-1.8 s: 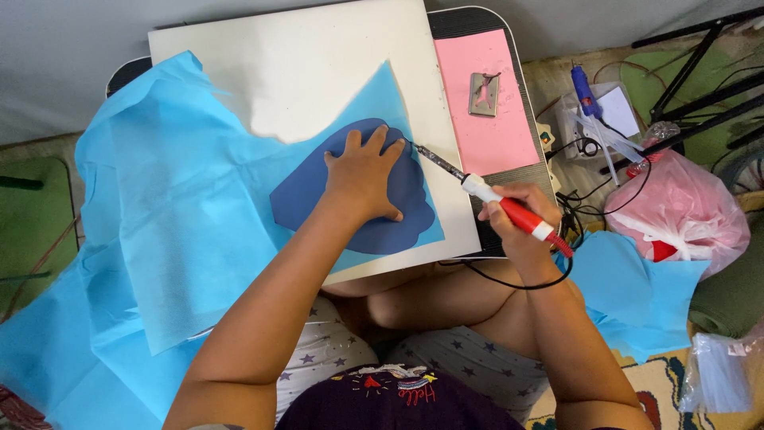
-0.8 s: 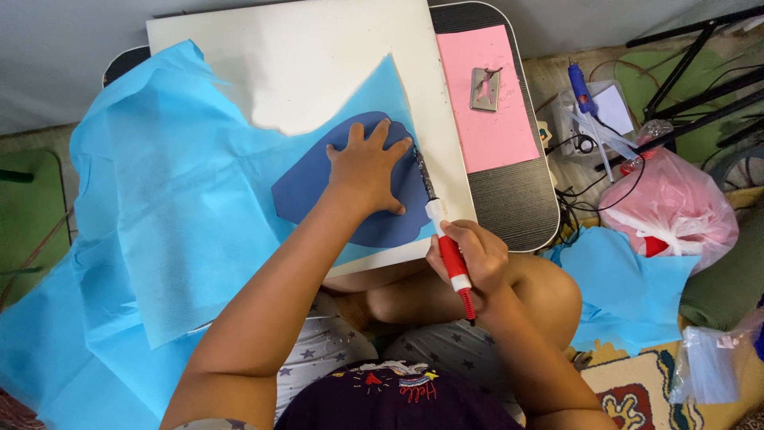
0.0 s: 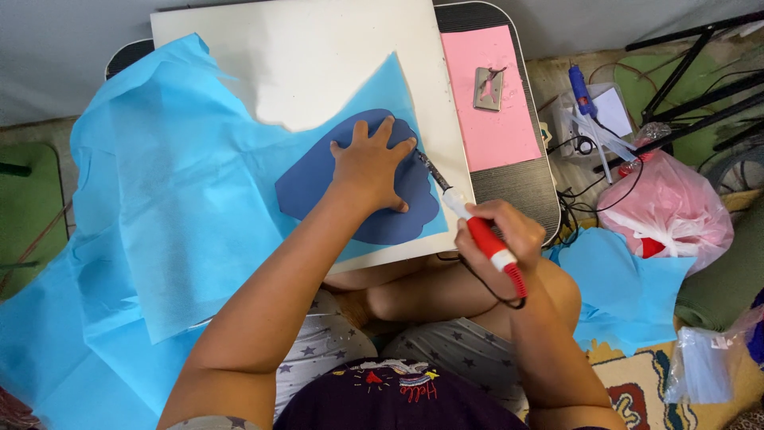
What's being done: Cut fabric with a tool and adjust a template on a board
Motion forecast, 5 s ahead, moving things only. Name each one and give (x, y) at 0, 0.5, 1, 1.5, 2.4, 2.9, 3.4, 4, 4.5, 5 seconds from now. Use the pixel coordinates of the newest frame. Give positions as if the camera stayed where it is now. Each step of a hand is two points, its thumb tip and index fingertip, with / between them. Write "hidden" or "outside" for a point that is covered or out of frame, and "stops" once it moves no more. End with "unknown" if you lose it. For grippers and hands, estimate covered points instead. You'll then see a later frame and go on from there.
red and white soldering iron: (473, 223) (526, 177) (527, 176) (531, 174) (531, 188) (511, 228) (479, 259) (462, 270) (477, 271) (532, 227)
left hand: (401, 212)/(411, 146) (405, 206)/(412, 145) (410, 203)/(414, 145) (411, 203)/(414, 144) (411, 202)/(420, 164) (410, 203)/(421, 165) (414, 214)/(422, 166) (411, 214)/(424, 171) stops
right hand: (461, 219)/(469, 212) (514, 184)/(521, 169) (515, 185)/(520, 168) (519, 184)/(524, 166) (520, 196)/(525, 179) (501, 241)/(509, 221) (465, 263)/(473, 251) (454, 270)/(457, 263) (467, 272)/(473, 264) (521, 235)/(531, 219)

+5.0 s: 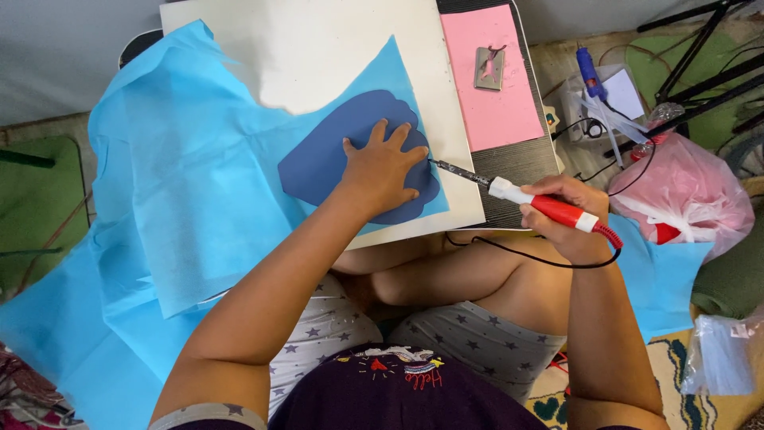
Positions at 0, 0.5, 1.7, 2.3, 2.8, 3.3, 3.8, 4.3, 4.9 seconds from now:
red and white soldering iron: (530, 201) (527, 215) (539, 206) (549, 219) (620, 175) (571, 135) (548, 130) (545, 136) (549, 149)
dark blue scalloped petal template: (361, 159) (362, 157) (362, 158) (366, 156) (364, 139) (360, 128) stops
large light blue fabric sheet: (204, 180) (204, 180) (204, 180) (208, 176) (208, 165) stops
left hand: (410, 192)/(423, 156) (414, 191)/(425, 155) (418, 197)/(422, 171) (421, 197)/(425, 169) (420, 178)/(425, 147) (413, 171)/(426, 155) stops
right hand: (520, 209)/(529, 194) (518, 226)/(526, 207) (533, 219)/(538, 200) (540, 232)/(544, 214) (617, 180)/(622, 166) (575, 138)/(568, 131) (550, 129)/(548, 126) (544, 137)/(543, 132) (544, 150)/(544, 145)

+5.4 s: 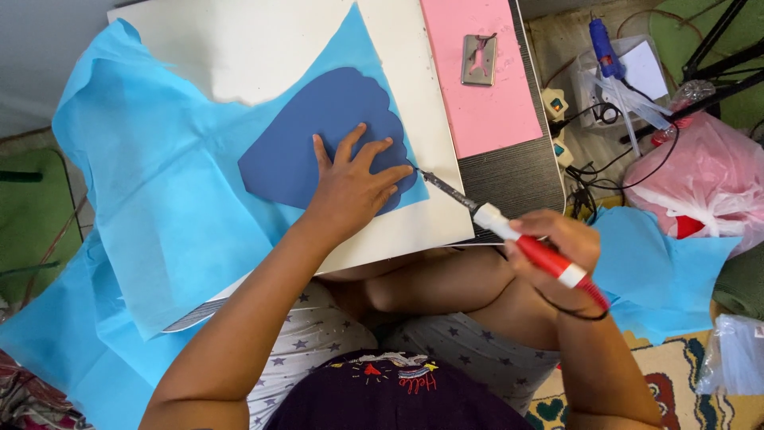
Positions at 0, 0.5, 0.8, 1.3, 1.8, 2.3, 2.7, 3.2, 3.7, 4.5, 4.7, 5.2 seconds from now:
red and white soldering iron: (516, 236) (426, 298) (392, 302) (379, 300) (490, 223) (625, 130) (550, 166) (528, 161) (529, 159) (534, 142) (534, 140) (538, 129)
dark blue scalloped petal template: (331, 142) (329, 147) (324, 150) (320, 153) (319, 154) (325, 150) (324, 144) stops
left hand: (393, 185)/(405, 174) (385, 187)/(402, 180) (381, 192)/(401, 182) (380, 194)/(400, 184) (382, 198)/(402, 186) (388, 200)/(408, 182) stops
right hand: (504, 258)/(512, 230) (415, 293)/(423, 288) (386, 295)/(393, 297) (376, 293)/(382, 303) outside (631, 133)/(620, 126) (554, 182)/(548, 166) (530, 176)/(525, 160) (530, 174)/(527, 161) (536, 160)/(536, 143) (536, 158)/(537, 140) (540, 151)/(539, 131)

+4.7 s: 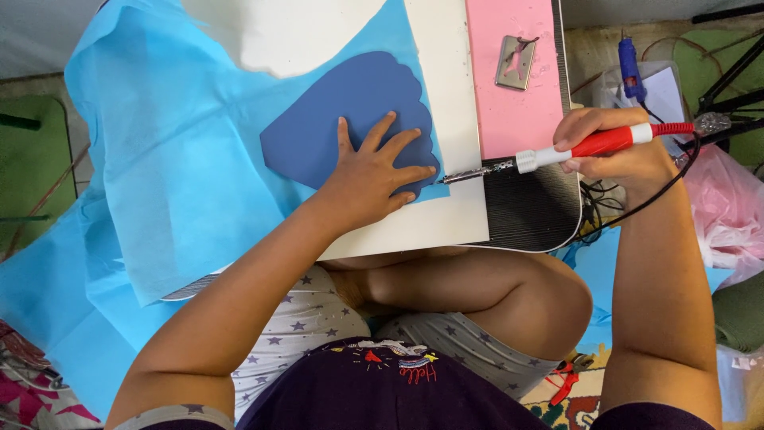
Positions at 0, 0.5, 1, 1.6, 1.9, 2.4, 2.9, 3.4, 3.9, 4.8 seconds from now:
red and white soldering iron: (566, 150) (572, 140) (627, 179) (472, 308) (463, 306) (415, 320) (400, 327) (394, 328) (431, 320) (451, 317)
right hand: (565, 169)/(568, 151) (569, 163)/(573, 142) (633, 185)/(628, 164) (469, 308)/(480, 308) (458, 307)/(472, 307) (406, 316)/(416, 318) (394, 323)/(402, 327) (388, 324)/(396, 327) (426, 316)/(438, 323) (448, 316)/(461, 318)

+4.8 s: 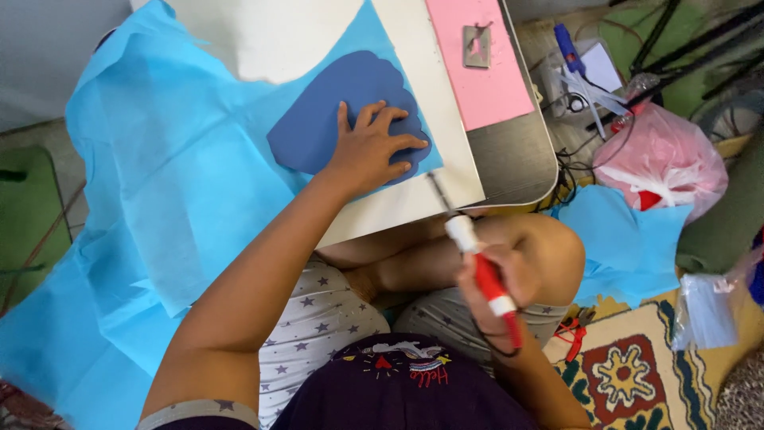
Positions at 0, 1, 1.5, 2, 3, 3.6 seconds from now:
red and white soldering iron: (473, 253) (511, 221) (473, 228) (472, 223) (496, 200) (504, 185)
left hand: (408, 165)/(419, 150) (383, 177)/(423, 144) (382, 173)/(423, 145) (383, 174)/(423, 145) (385, 175)/(425, 145) (389, 171)/(423, 146)
right hand: (470, 253)/(482, 252) (508, 227)/(507, 213) (468, 233)/(467, 223) (468, 230)/(469, 217) (493, 206)/(494, 197) (502, 190)/(502, 181)

